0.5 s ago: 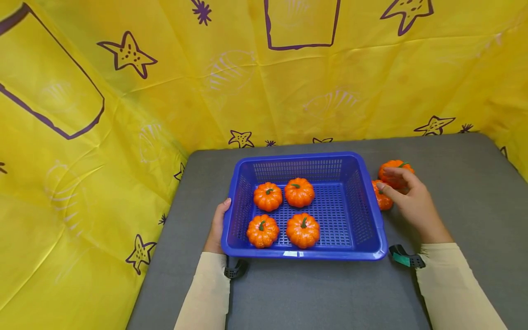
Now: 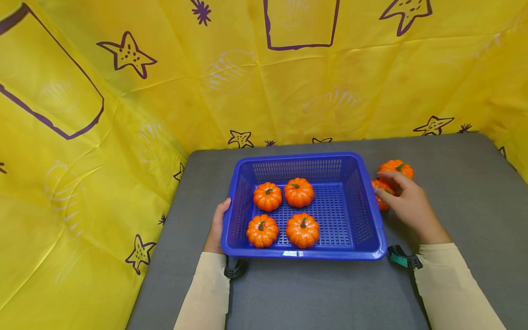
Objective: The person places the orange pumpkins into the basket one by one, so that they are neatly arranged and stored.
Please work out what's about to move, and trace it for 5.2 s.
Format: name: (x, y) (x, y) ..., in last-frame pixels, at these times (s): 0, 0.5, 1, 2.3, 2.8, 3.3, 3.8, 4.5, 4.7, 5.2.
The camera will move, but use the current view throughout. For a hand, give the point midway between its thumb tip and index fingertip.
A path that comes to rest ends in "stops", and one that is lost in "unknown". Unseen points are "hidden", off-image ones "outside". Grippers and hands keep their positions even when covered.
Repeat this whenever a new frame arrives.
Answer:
small orange pumpkin: (381, 194) (381, 194) (381, 193) (385, 186) (388, 184) (389, 182) (391, 180) (383, 179) (378, 180) (368, 177)
right hand: (376, 183) (373, 187) (374, 185) (385, 175) (390, 173) (393, 171) (394, 170) (384, 168) (379, 169) (369, 167)

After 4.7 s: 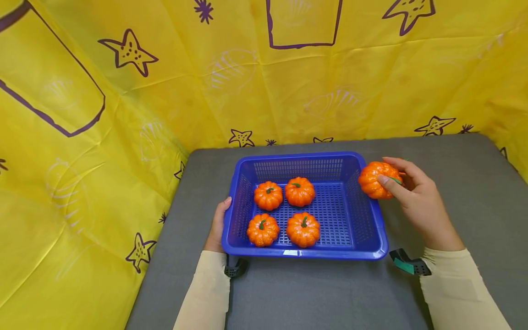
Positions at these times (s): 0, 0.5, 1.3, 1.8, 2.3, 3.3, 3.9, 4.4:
small orange pumpkin: (380, 180) (369, 176) (346, 177) (333, 180) (329, 186) (331, 194) stops
right hand: (380, 169) (370, 166) (344, 170) (326, 174) (321, 180) (320, 189) (324, 180) (336, 168)

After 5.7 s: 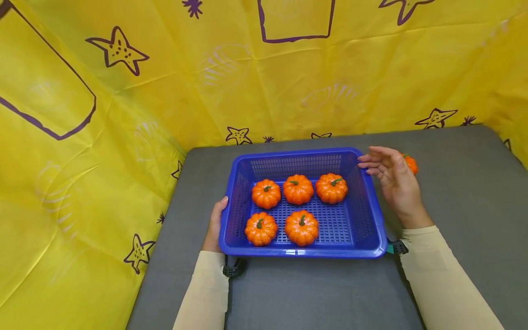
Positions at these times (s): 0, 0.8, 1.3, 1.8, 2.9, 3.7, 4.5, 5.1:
small orange pumpkin: (407, 166) (407, 166) (407, 166) (407, 166) (399, 167) (399, 166) (394, 165) (387, 163)
right hand: (384, 152) (410, 146) (429, 144) (425, 150) (401, 164) (401, 161) (395, 162) (389, 159)

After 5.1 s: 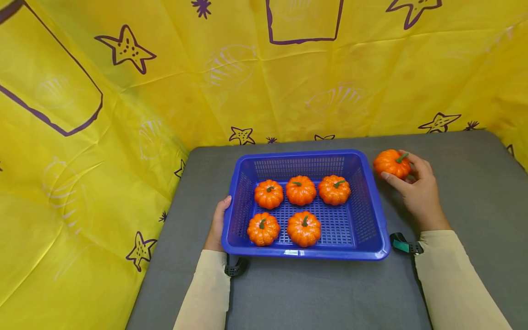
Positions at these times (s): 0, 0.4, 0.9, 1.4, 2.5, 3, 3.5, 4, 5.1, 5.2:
small orange pumpkin: (392, 165) (389, 163) (388, 161) (380, 162) (367, 168) (358, 178) (349, 186) (340, 197) (333, 215) (333, 217)
right hand: (392, 162) (390, 161) (388, 159) (380, 164) (367, 173) (358, 184) (349, 193) (338, 199) (326, 218) (326, 221)

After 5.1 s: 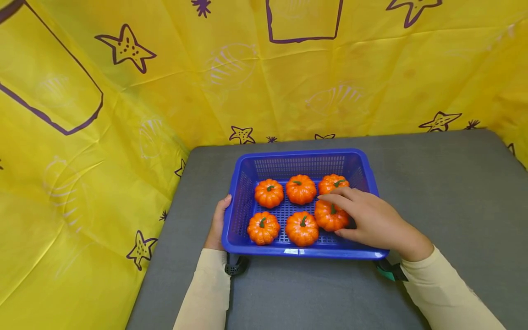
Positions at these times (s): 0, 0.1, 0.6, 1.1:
small orange pumpkin: (332, 214) (333, 216) (335, 223) (336, 225)

